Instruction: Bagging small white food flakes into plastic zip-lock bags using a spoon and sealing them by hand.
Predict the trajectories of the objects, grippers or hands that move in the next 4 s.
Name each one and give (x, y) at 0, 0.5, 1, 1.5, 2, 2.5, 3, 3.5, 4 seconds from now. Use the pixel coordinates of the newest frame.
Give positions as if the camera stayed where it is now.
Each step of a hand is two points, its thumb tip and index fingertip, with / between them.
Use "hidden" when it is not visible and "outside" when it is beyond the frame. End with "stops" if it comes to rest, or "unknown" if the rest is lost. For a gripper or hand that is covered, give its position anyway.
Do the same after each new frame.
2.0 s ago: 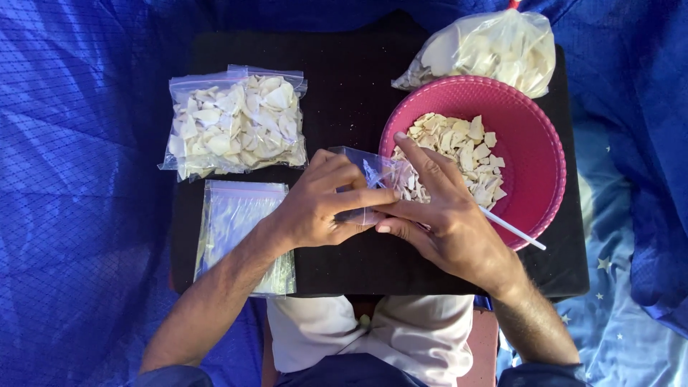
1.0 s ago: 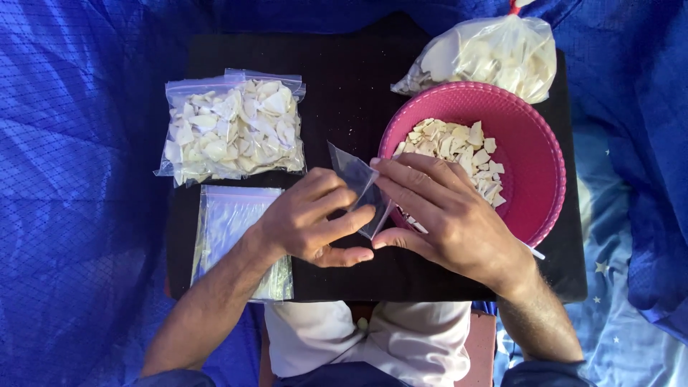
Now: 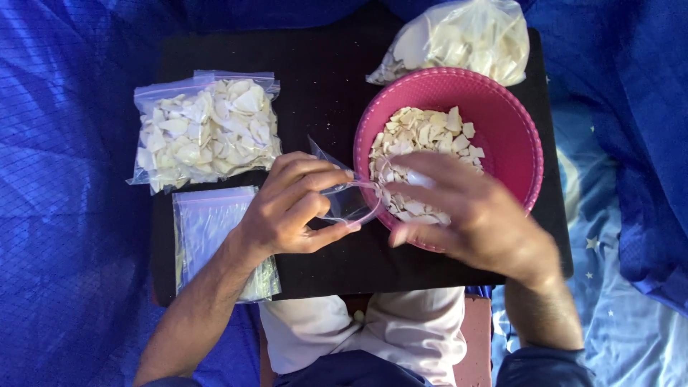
small clear zip-lock bag: (346, 193) (362, 201) (354, 204) (355, 206) (356, 209) (354, 208) (352, 207) (356, 210) (359, 211)
white plastic spoon: (419, 181) (461, 164) (446, 165) (463, 180) (441, 174) (456, 169) (467, 166) (452, 185) (454, 193)
left hand: (358, 218)/(316, 220) (374, 235)/(363, 196) (368, 246)/(358, 177) (372, 248)/(362, 178) (374, 248)/(365, 182) (373, 250)/(363, 178) (373, 253)/(358, 175) (374, 257)/(360, 189) (376, 259)/(364, 190)
right hand: (398, 235)/(395, 184) (471, 169)/(465, 155) (456, 171)/(450, 159) (477, 181)/(478, 176) (453, 172)/(452, 166) (474, 176)/(471, 165) (484, 168)/(480, 163) (462, 188)/(463, 186) (470, 200)/(467, 187)

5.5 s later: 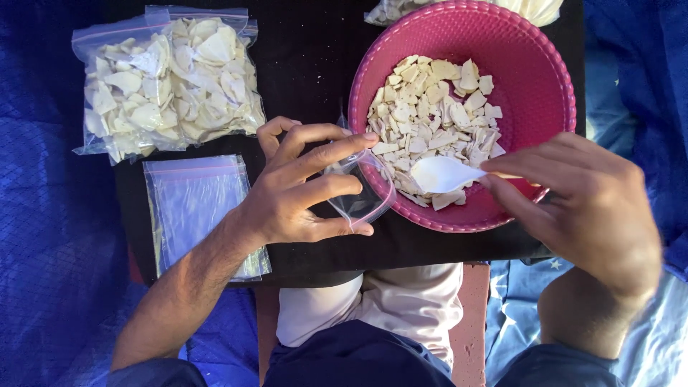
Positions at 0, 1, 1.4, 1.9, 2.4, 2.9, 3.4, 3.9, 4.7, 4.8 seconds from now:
small clear zip-lock bag: (362, 183) (333, 149) (337, 160) (342, 150) (344, 154) (346, 158) (350, 160) (345, 150) stops
white plastic spoon: (478, 173) (467, 179) (493, 116) (489, 127) (461, 164) (445, 170) (436, 167) (459, 137) (428, 150) (436, 153)
left hand: (375, 227)/(358, 191) (359, 184)/(352, 186) (364, 210)/(347, 190) (356, 179)/(341, 185) (351, 174)/(353, 182) (339, 203)/(338, 190) (356, 198)/(365, 202) (353, 200)/(351, 196) stops
right hand: (499, 185)/(495, 167) (487, 182)/(488, 180) (512, 121)/(509, 105) (507, 125)/(509, 120) (476, 173)/(471, 157) (461, 179)/(454, 162) (461, 182)/(459, 171) (477, 135)/(478, 132) (443, 154)/(444, 148) (450, 158)/(449, 149)

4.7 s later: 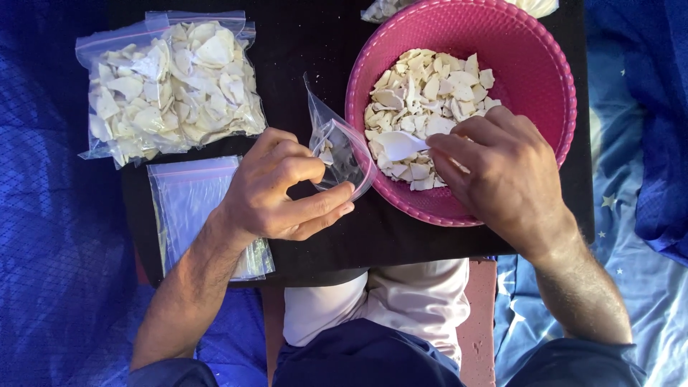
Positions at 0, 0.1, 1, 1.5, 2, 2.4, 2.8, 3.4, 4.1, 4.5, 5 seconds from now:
white plastic spoon: (424, 144) (431, 146) (481, 85) (477, 140) (457, 150) (448, 146) (461, 151) (429, 181) (451, 141) (428, 157) (463, 160)
right hand: (439, 147)/(439, 141) (445, 151)/(444, 142) (494, 97)/(496, 77) (506, 144)/(494, 136) (481, 157)/(473, 144) (464, 154)/(459, 146) (480, 157)/(476, 146) (459, 198)/(447, 177) (467, 144)/(470, 138) (443, 160)/(445, 153) (477, 172)/(479, 152)

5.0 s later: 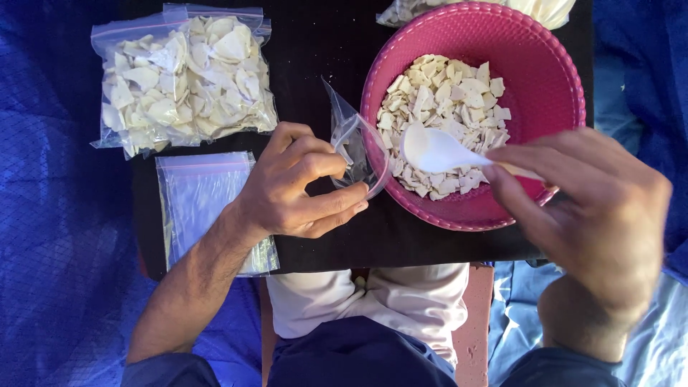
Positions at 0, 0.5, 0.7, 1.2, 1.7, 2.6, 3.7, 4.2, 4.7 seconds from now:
small clear zip-lock bag: (358, 145) (354, 148) (348, 139) (342, 143) (348, 148) (347, 146) (330, 146) (339, 153) (328, 145)
white plastic spoon: (480, 160) (513, 107) (534, 106) (512, 153) (476, 181) (492, 125) (488, 141) (486, 149) (489, 117)
left hand: (362, 193)/(364, 190) (364, 197)/(350, 186) (347, 181)/(342, 179) (331, 179)/(335, 177) (335, 180)/(341, 185) (338, 179)/(337, 187) (316, 154)/(318, 150) (339, 182)/(345, 173) (327, 147)/(328, 134)
right hand: (494, 173)/(498, 152) (535, 120)/(535, 97) (561, 111)/(546, 101) (534, 155)/(536, 148) (497, 192)/(493, 175) (515, 130)/(520, 124) (510, 147)/(508, 133) (505, 161)/(506, 140) (513, 124)/(512, 108)

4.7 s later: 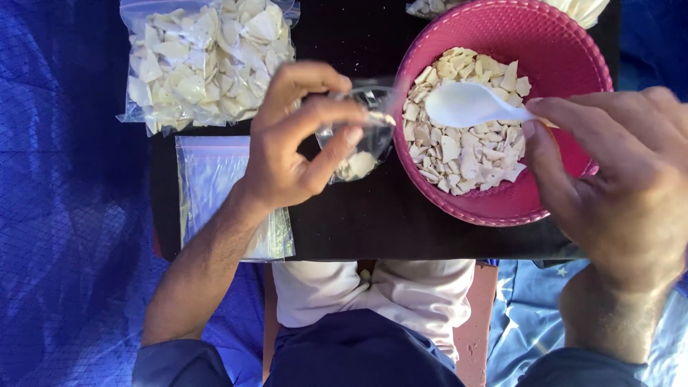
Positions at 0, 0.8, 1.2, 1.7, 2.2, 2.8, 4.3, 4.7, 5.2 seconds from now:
small clear zip-lock bag: (359, 131) (361, 123) (362, 125) (362, 124) (363, 133) (373, 154) (344, 172) (351, 153) (361, 153)
white plastic spoon: (519, 114) (503, 156) (499, 152) (492, 161) (503, 155) (480, 118) (471, 170) stops
left hand: (358, 133)/(360, 120) (361, 130)/(357, 120) (363, 137)/(360, 124) (363, 138)/(360, 128) (365, 146)/(365, 139) (375, 182)/(378, 172) (337, 192)/(349, 149) (326, 226)/(350, 116) (326, 227)/(326, 192)
right hand: (542, 123)/(544, 106) (521, 163)/(522, 150) (515, 159)/(517, 148) (507, 163)/(510, 157) (526, 162)/(524, 147) (501, 124)/(504, 113) (328, 226)/(335, 193) (347, 225)/(343, 209) (338, 241)/(349, 203)

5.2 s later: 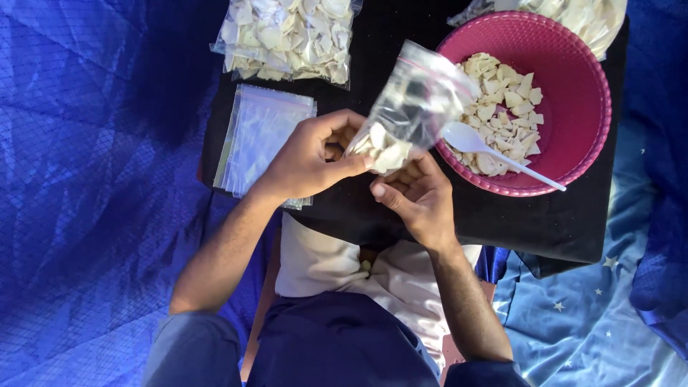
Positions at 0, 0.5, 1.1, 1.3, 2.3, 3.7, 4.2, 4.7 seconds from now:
small clear zip-lock bag: (412, 109) (397, 111) (394, 120) (394, 119) (384, 130) (398, 146) (394, 164) (390, 167)
left hand: (371, 165)/(375, 138) (374, 163)/(369, 146) (373, 163)/(371, 152) (371, 161)/(371, 152) (385, 180)/(377, 141) (374, 167)/(379, 156) (375, 170)/(379, 160) (374, 170)/(378, 162)
right hand: (373, 188)/(388, 157) (415, 167)/(399, 161) (404, 164)/(396, 153) (403, 165)/(396, 156) (400, 179)/(410, 153) (404, 185)/(413, 179) (400, 189)/(411, 185) (400, 191)/(415, 182)

